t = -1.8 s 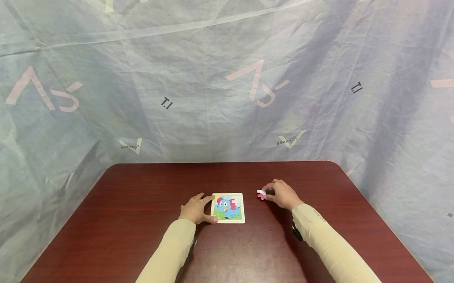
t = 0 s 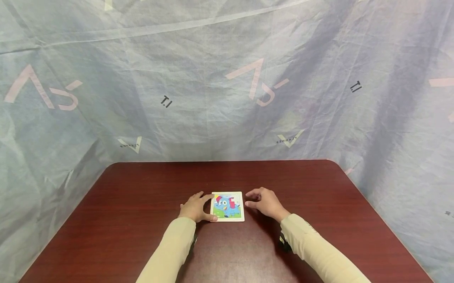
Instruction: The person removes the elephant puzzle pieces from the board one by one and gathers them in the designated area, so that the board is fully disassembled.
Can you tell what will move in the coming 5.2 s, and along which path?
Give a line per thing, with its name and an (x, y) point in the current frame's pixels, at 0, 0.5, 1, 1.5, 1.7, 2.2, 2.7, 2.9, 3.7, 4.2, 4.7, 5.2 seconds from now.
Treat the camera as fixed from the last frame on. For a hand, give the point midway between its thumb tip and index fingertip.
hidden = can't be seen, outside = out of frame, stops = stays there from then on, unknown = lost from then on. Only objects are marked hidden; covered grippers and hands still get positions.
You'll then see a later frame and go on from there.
right hand: (249, 201) (241, 203) (240, 206) (240, 207) (240, 206) stops

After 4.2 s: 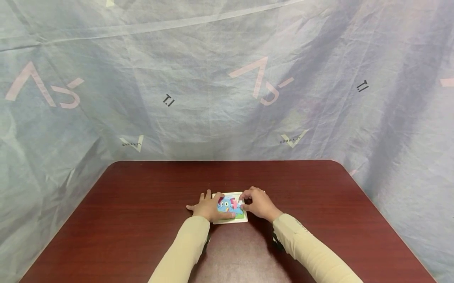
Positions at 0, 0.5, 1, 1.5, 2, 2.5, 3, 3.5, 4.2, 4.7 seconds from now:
pink, white and blue puzzle piece: (238, 204) (238, 203) (238, 203) (236, 204) (239, 202) (238, 203) (239, 201) (240, 199) (258, 194) (271, 193)
right hand: (243, 205) (242, 206) (244, 203) (243, 204) (247, 202) (243, 206) (244, 204) (245, 202) (264, 196) (277, 195)

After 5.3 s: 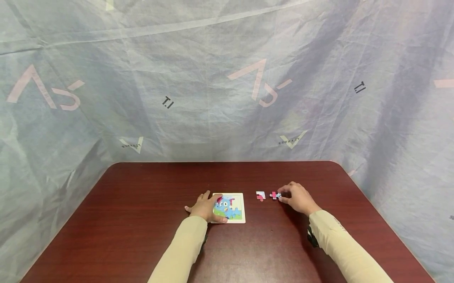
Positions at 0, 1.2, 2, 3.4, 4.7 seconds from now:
blue and green corner puzzle piece: (237, 215) (237, 215) (237, 215) (239, 209) (248, 201)
right hand: (281, 196) (268, 198) (249, 206) (242, 209) (253, 202)

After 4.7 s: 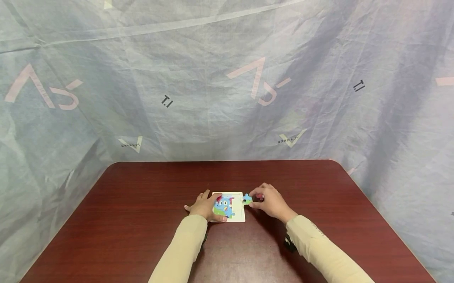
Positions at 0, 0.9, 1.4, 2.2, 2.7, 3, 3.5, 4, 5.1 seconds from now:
blue and green corner puzzle piece: (248, 200) (273, 192) (284, 192) (287, 195) stops
right hand: (252, 201) (278, 194) (289, 194) (291, 195) (283, 195) (277, 196) (264, 198) (250, 200) (235, 200)

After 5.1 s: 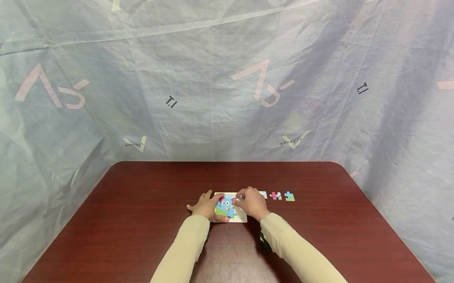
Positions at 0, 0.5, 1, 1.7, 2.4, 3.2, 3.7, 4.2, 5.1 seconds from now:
pale blue edge puzzle piece: (230, 198) (230, 198) (231, 196) (235, 202) (236, 200) (252, 200) (261, 203) (264, 207) (266, 208)
right hand: (237, 201) (237, 202) (238, 200) (241, 205) (240, 203) (257, 201) (266, 204) (268, 209) (260, 204)

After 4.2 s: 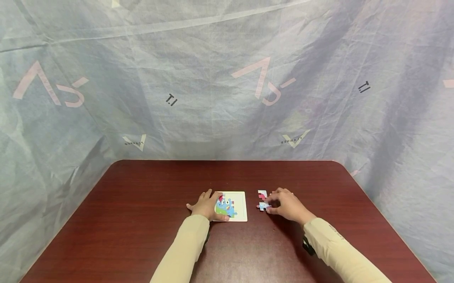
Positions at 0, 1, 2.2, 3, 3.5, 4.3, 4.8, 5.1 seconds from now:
blue elephant-eye puzzle piece: (229, 204) (229, 204) (229, 204) (230, 204) (230, 202) (234, 201) (234, 201) (239, 201)
right hand: (269, 208) (260, 203) (238, 204) (234, 207) (235, 206) (239, 204) (240, 203) (244, 202)

